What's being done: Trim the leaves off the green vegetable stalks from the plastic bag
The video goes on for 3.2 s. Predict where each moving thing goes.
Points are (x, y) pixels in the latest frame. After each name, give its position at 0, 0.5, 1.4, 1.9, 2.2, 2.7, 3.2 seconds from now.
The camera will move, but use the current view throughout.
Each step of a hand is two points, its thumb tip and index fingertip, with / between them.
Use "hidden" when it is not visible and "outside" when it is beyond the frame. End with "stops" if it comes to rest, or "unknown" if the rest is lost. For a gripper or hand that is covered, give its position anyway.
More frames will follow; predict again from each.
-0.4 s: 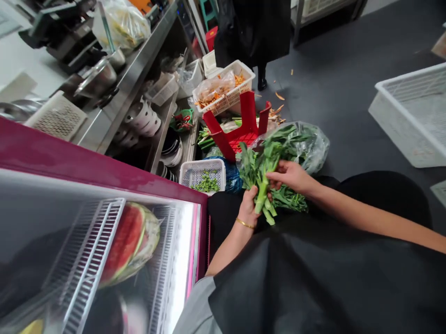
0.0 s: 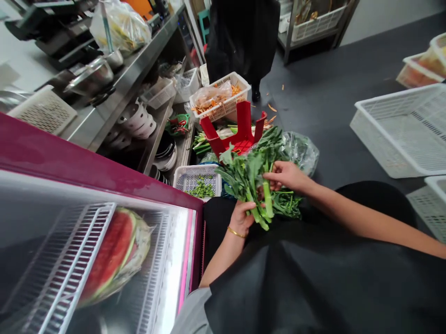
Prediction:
bunch of leafy green vegetable stalks: (254, 186) (243, 188) (249, 196) (293, 205) (270, 210) (245, 195) (246, 199)
left hand: (256, 204)/(256, 196) (237, 204)/(249, 199) (250, 227)/(264, 216) (274, 231)/(272, 212) unknown
right hand: (262, 175)/(272, 176) (264, 175)/(266, 176) (269, 181)/(272, 185) (278, 173)/(288, 182) (287, 194)/(275, 187) (275, 189)/(277, 193) (275, 166)/(274, 172)

